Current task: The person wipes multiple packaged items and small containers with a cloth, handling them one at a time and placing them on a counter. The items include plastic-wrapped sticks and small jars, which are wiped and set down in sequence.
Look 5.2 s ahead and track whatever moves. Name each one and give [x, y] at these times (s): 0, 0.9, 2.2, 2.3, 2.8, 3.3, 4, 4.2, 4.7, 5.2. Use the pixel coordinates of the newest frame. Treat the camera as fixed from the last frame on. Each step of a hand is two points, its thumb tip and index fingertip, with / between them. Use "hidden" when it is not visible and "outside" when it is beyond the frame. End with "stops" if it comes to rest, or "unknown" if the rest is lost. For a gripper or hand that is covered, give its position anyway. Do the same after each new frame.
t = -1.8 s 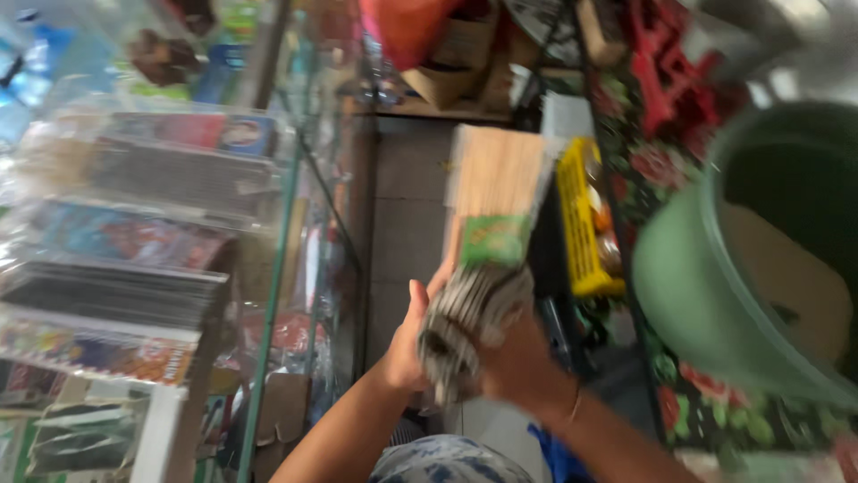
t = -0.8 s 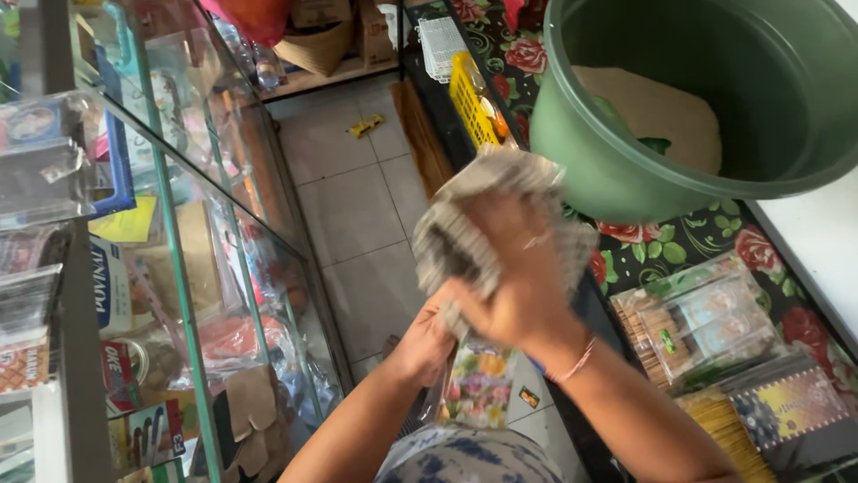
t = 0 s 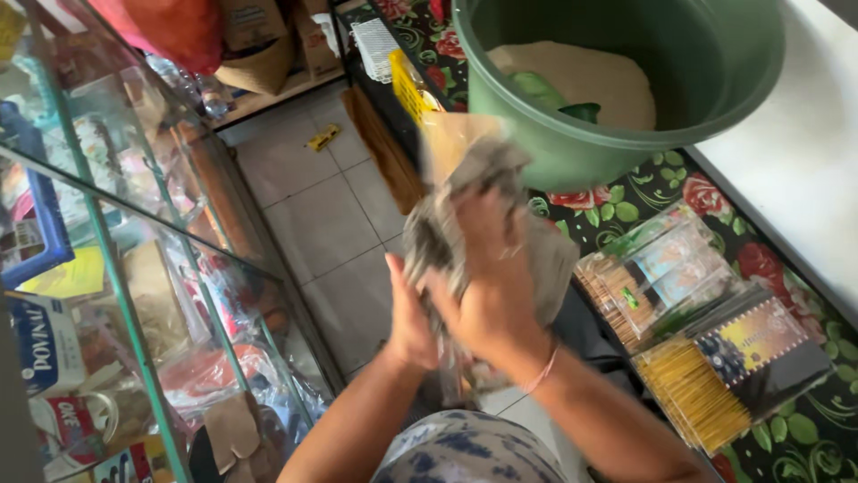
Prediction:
striped grey cloth: [480, 235] [480, 313] [494, 322] [510, 310] [552, 224] [481, 305] [536, 311] [526, 311] [622, 253] [560, 357]
green-label incense packs: [463, 201] [458, 206] [518, 242] [528, 238] [499, 305] [472, 226] [539, 240] [539, 229] [540, 277] [526, 264]
left hand: [389, 256]/[462, 239] [422, 222]/[463, 206] [467, 278]/[496, 224] [478, 286]/[519, 243] [479, 296]/[507, 270] [433, 235]/[497, 239] [502, 256]/[544, 243] [493, 235]/[547, 236] [505, 268]/[541, 248] [496, 271]/[511, 257]
right hand: [436, 274]/[474, 207] [450, 357]/[462, 295] [474, 353]/[503, 294] [478, 338]/[513, 275] [523, 229]/[564, 167] [448, 378]/[461, 310] [516, 337]/[540, 276] [487, 370]/[501, 310] [642, 271]/[614, 258] [587, 346]/[578, 318]

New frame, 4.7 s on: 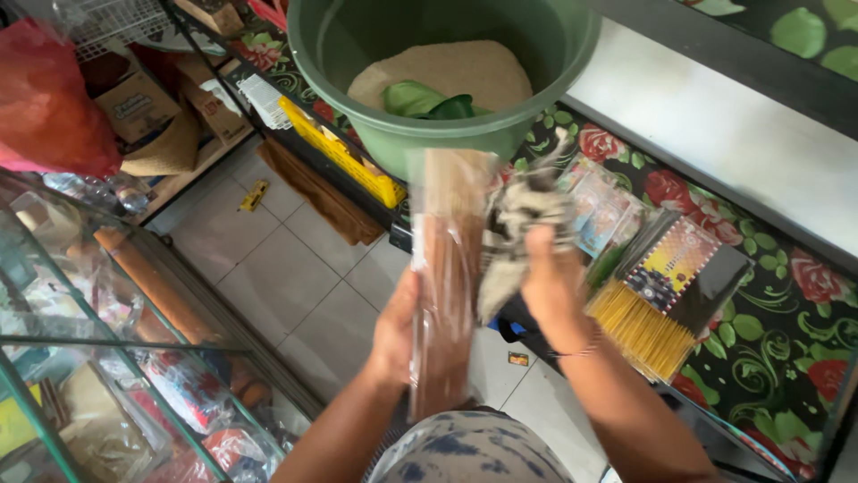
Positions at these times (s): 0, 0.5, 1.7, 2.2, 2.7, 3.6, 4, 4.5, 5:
striped grey cloth: [523, 225] [508, 339] [540, 308] [526, 306] [517, 303] [487, 357] [367, 390] outside outside
green-label incense packs: [445, 275] [439, 265] [547, 233] [555, 212] [556, 213] [556, 213] hidden hidden hidden
left hand: [407, 278]/[443, 247] [413, 282]/[427, 263] [499, 264]/[504, 246] [496, 237]/[495, 227] [499, 257]/[492, 239] [405, 316]/[421, 293] [333, 367]/[335, 327] outside/[79, 468] outside/[65, 464]
right hand: [543, 236]/[521, 232] [525, 320]/[514, 297] [549, 260]/[551, 251] [492, 291]/[504, 265] [495, 284]/[509, 261] [500, 290]/[471, 303] [353, 330]/[343, 330] [33, 440]/outside [13, 445]/outside

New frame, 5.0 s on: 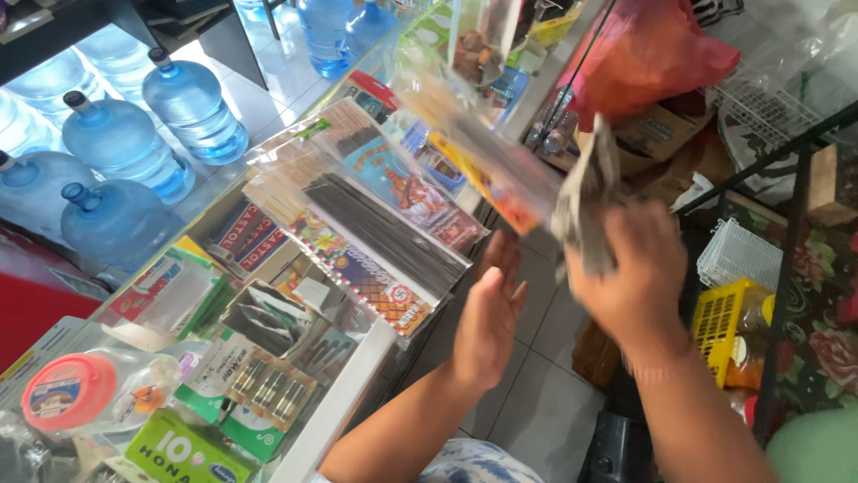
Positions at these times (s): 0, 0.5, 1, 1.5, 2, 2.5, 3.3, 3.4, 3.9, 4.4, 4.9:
striped grey cloth: [590, 199] [665, 388] [666, 428] [656, 469] [680, 464] [699, 478] [666, 441] [662, 439] [663, 451] outside [673, 471]
red-and-blue-label incense packs: [483, 145] [578, 274] [637, 299] [708, 367] [714, 378] [700, 402] [678, 387] [675, 388] [701, 402] [785, 439] [695, 411]
slim orange incense pack: [480, 181] [566, 296] [627, 320] [677, 339] [707, 369] [669, 372] [674, 364] [652, 355] [604, 328] [607, 301] [408, 96]
left hand: [494, 276]/[502, 236] [515, 280]/[532, 249] [606, 316]/[582, 279] [651, 371]/[637, 319] [667, 395]/[633, 312] [622, 360]/[637, 363] [607, 355]/[615, 344] [598, 352]/[604, 348] [551, 285]/[570, 277] [552, 244]/[557, 221] [404, 77]/[326, 45]
right hand: [572, 230]/[593, 223] [654, 384]/[667, 375] [670, 424]/[672, 412] [664, 414]/[661, 392] [666, 427]/[681, 403] [682, 433]/[671, 413] [648, 390]/[661, 368] [649, 389]/[661, 367] [703, 391]/[700, 371] [793, 443]/[805, 418] [705, 406]/[713, 377]

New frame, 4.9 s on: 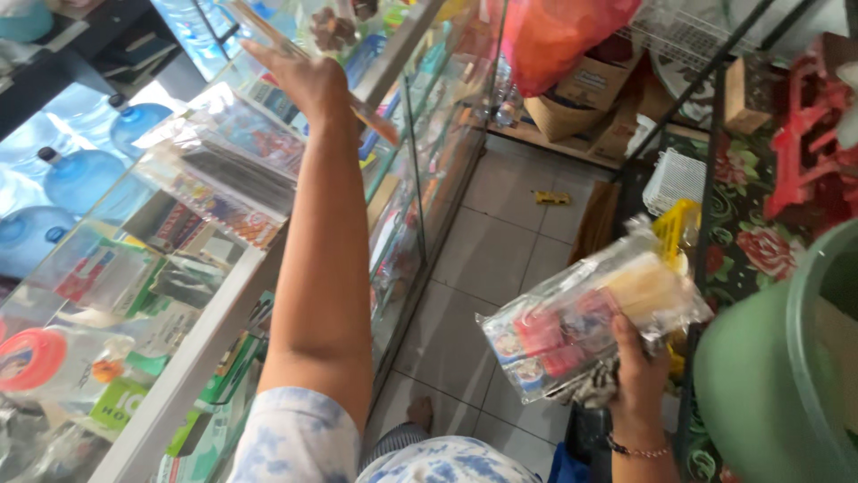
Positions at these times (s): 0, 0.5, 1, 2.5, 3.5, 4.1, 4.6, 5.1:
striped grey cloth: [597, 382] [500, 255] [527, 260] [647, 231] [569, 316] [588, 215] [553, 273] [542, 272]
red-and-blue-label incense packs: [590, 317] [474, 220] [508, 204] [525, 289] [553, 235] [550, 280] [533, 237] [527, 218]
slim orange incense pack: [319, 75] [420, 148] [310, 61] stops
left hand: [321, 60]/[241, 39] [380, 98]/[309, 89] [503, 215]/[465, 151] [518, 237]/[538, 239] [554, 259]/[544, 200] [493, 247]/[571, 224] [492, 215]/[548, 217] [479, 195]/[536, 200]
right hand: [618, 319]/[628, 294] [480, 205]/[490, 190] [513, 203]/[517, 190] [649, 220]/[650, 195] [521, 302]/[541, 273] [555, 253]/[575, 205] [493, 342]/[507, 274] [487, 338]/[504, 274]

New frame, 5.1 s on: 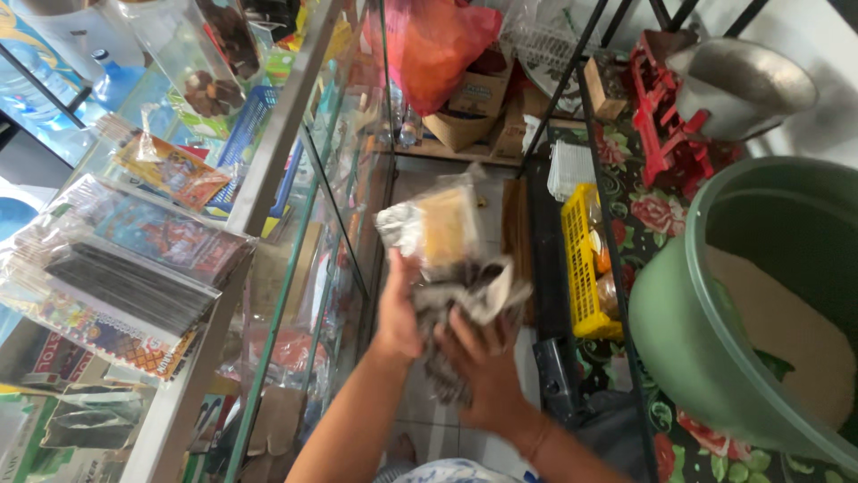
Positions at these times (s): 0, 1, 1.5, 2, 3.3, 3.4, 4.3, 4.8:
striped grey cloth: [466, 311] [490, 267] [555, 331] [526, 337] [512, 319] [513, 326] [594, 426] [604, 469]
red-and-blue-label incense packs: [442, 262] [475, 245] [508, 276] [511, 259] [509, 240] [519, 248] [559, 320] [588, 352]
left hand: [392, 251]/[446, 242] [430, 242]/[482, 234] [470, 238]/[509, 237] [509, 279]/[500, 231] [464, 251]/[520, 259] [473, 254]/[530, 269] [516, 273]/[548, 284] [583, 362]/[590, 307]
right hand: [432, 391]/[432, 323] [451, 327]/[456, 273] [523, 339]/[530, 306] [503, 351]/[527, 297] [455, 379]/[483, 306] [458, 377]/[492, 313] [588, 397]/[592, 373] [599, 437]/[601, 424]

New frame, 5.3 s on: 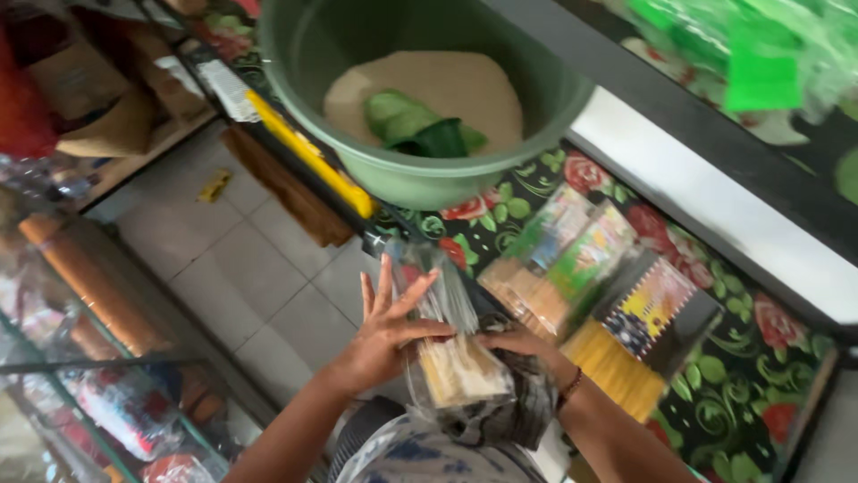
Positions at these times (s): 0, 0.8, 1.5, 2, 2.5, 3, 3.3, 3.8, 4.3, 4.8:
striped grey cloth: [516, 396] [588, 393] [531, 359] [560, 335] [546, 337] [551, 334] [546, 337] [535, 365] [485, 340] [381, 341]
red-and-blue-label incense packs: [442, 322] [581, 260] [601, 240] [590, 242] stops
left hand: [415, 345]/[449, 332] [529, 302]/[546, 264] [565, 273]/[553, 249] [518, 272]/[515, 269] [522, 279]/[521, 285] [530, 279]/[519, 284] [524, 283]/[517, 291] [503, 304]/[500, 305] [428, 312]/[461, 309] [335, 366]/[352, 348]
right hand: [488, 351]/[474, 352] [568, 351]/[573, 348] [529, 336]/[538, 324] [543, 335]/[558, 307] [534, 332]/[554, 300] [547, 330]/[576, 293] [535, 339]/[562, 302] [520, 353]/[536, 315] [510, 281]/[468, 290] [421, 320]/[409, 332]

